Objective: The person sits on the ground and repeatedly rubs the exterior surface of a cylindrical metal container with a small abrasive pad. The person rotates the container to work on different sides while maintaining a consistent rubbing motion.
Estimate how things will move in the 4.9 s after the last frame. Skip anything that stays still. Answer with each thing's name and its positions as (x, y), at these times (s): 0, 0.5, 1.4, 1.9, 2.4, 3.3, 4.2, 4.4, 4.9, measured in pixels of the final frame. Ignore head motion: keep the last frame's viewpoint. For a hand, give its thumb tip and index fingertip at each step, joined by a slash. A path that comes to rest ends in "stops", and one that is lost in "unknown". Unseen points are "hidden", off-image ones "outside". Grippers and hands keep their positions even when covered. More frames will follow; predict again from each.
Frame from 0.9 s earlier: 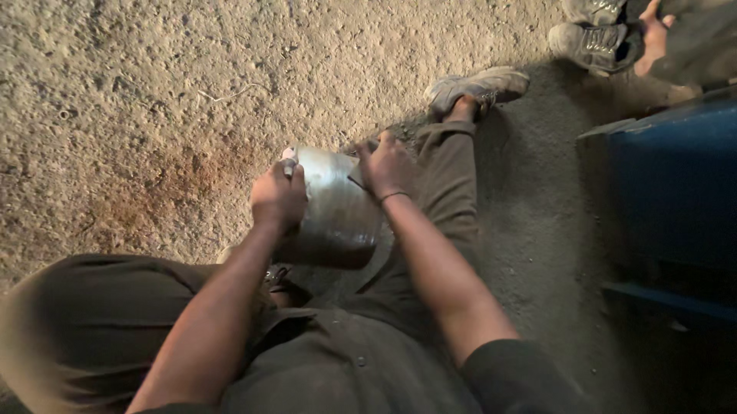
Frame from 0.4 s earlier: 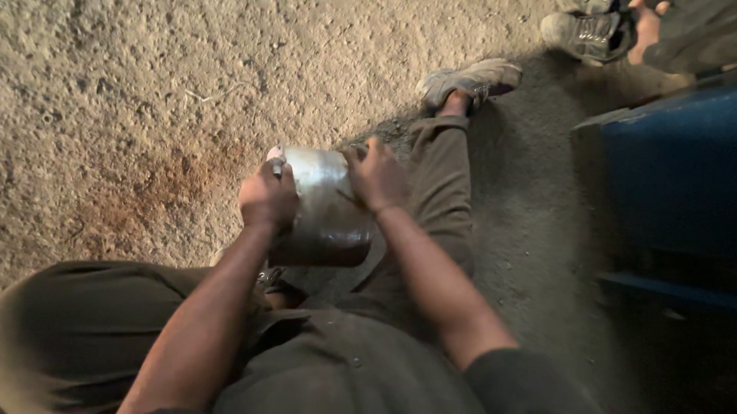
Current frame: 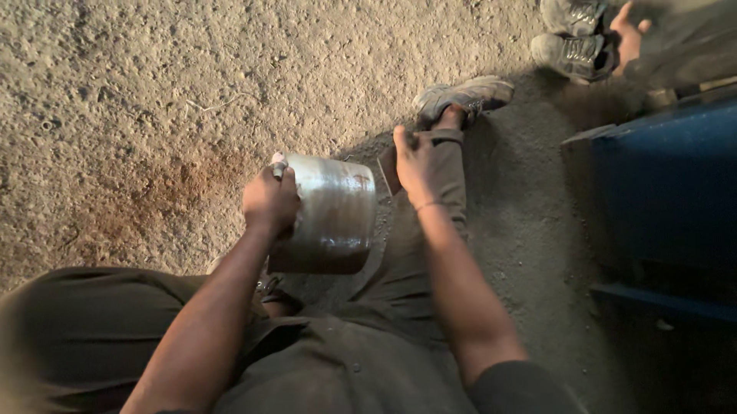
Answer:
small brown abrasive pad: (390, 171) (386, 191) (383, 194) (354, 223) hidden hidden hidden hidden hidden
right hand: (398, 130)/(403, 144) (391, 181)/(401, 176) (391, 206)/(398, 203) (349, 245)/(353, 210) (331, 240)/(352, 199) (335, 188)/(356, 167) (336, 182)/(357, 173) (340, 234)/(359, 196) (322, 237)/(350, 189)

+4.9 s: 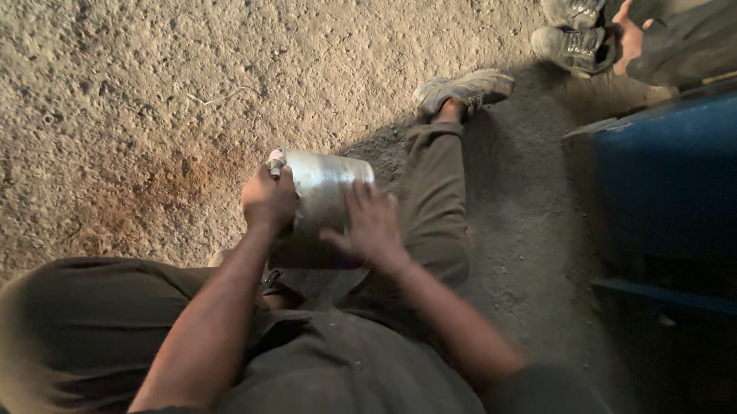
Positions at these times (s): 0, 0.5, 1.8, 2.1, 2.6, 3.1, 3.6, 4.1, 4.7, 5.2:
left hand: (287, 169)/(274, 175) (286, 174)/(276, 179) (292, 177)/(282, 183) (284, 170)/(279, 178) (280, 150)/(286, 166) (283, 150)/(277, 158) (287, 158)/(279, 161) (286, 162)/(280, 163) (282, 147)/(274, 158) (283, 145)/(277, 157)
right hand: (322, 230)/(350, 182) (316, 188)/(342, 152) (318, 241)/(351, 183) (315, 200)/(340, 157) (312, 196)/(342, 150) (292, 195)/(320, 145) (295, 199)/(324, 151) (298, 199)/(324, 153) (293, 189)/(320, 142) (306, 200)/(332, 163)

